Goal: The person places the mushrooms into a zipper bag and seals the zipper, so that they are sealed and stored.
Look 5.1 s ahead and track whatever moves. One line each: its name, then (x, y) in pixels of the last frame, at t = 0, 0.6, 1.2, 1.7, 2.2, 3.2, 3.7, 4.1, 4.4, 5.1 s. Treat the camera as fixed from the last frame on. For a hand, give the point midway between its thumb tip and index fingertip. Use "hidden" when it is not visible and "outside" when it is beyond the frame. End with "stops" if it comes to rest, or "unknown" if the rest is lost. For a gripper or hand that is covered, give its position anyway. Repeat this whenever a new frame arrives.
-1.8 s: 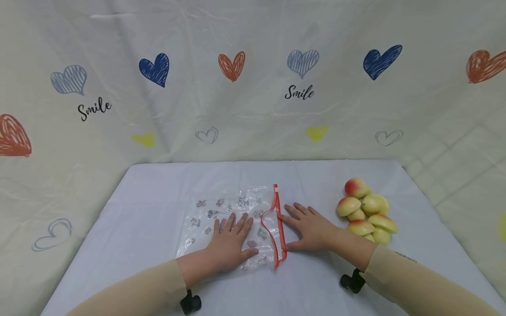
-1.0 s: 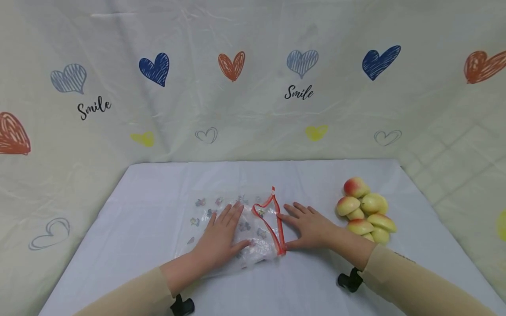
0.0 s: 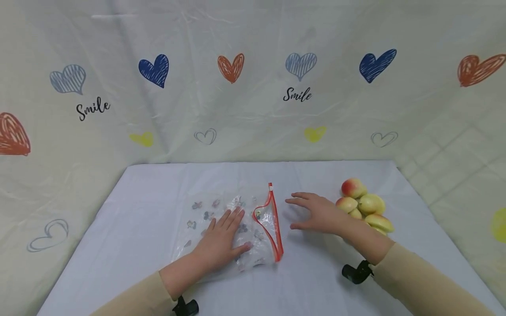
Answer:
yellow toy mushroom with red-tinted cap: (348, 205) (348, 205) (348, 205) (345, 208) (338, 203) (277, 228) (274, 229) (274, 232) (269, 230) (256, 224)
right hand: (295, 216) (331, 201) (348, 208) (348, 210) (343, 205) (281, 227) (282, 226) (286, 234) (282, 234) (270, 226)

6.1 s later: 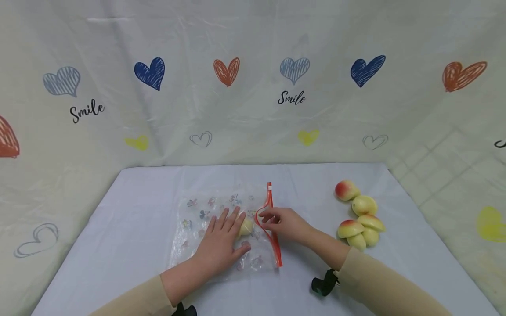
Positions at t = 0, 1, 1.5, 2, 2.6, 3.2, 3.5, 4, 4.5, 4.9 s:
yellow toy mushroom with red-tinted cap: (353, 233) (353, 233) (353, 233) (353, 232) (344, 226) (296, 220) (276, 220) (271, 223) stops
right hand: (267, 224) (330, 214) (350, 226) (352, 233) (343, 228) (297, 223) (279, 223) (274, 223) (281, 226) (279, 227)

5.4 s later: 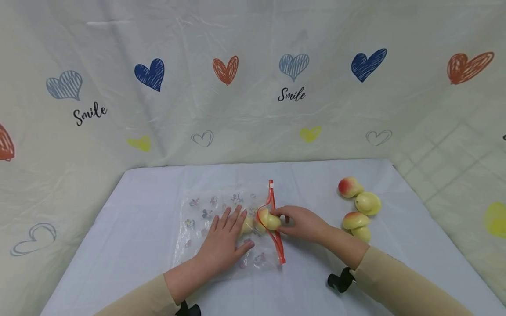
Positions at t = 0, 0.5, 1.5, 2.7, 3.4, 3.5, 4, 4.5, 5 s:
yellow toy mushroom with red-tinted cap: (268, 220) (261, 222) (252, 225) stops
yellow toy mushroom with red-tinted cap: (357, 226) (357, 226) (357, 226) (357, 226) (357, 226) (357, 226) (357, 226) (357, 222) (344, 219)
right hand: (281, 224) (273, 225) (268, 223) (302, 209) (348, 210) (353, 212) (363, 221) (358, 222) (344, 222)

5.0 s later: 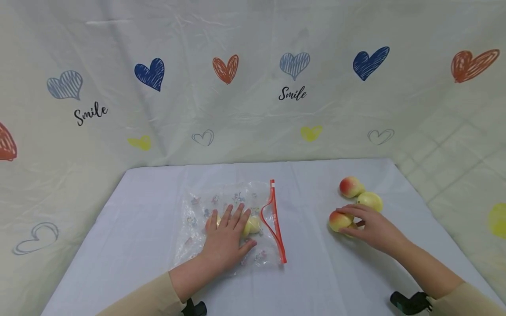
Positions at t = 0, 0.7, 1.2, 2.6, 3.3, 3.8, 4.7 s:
yellow toy mushroom with red-tinted cap: (342, 221) (287, 217) (274, 218) (271, 220) (259, 222) stops
right hand: (344, 223) (290, 220) (277, 220) (282, 225) (271, 225) (275, 221) (326, 198)

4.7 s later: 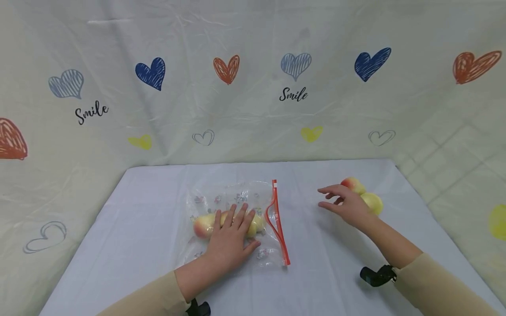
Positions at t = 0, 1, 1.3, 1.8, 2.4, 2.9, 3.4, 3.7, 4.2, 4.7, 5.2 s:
pale yellow toy mushroom: (372, 204) (368, 205) (366, 204) (367, 205) (355, 205) (341, 208) (321, 215) (308, 217) (285, 221) (278, 220) (276, 219)
right hand: (326, 199) (368, 204) (370, 206) (371, 206) (369, 207) (357, 210) (335, 216) (321, 218) (298, 222) (292, 223) (288, 223)

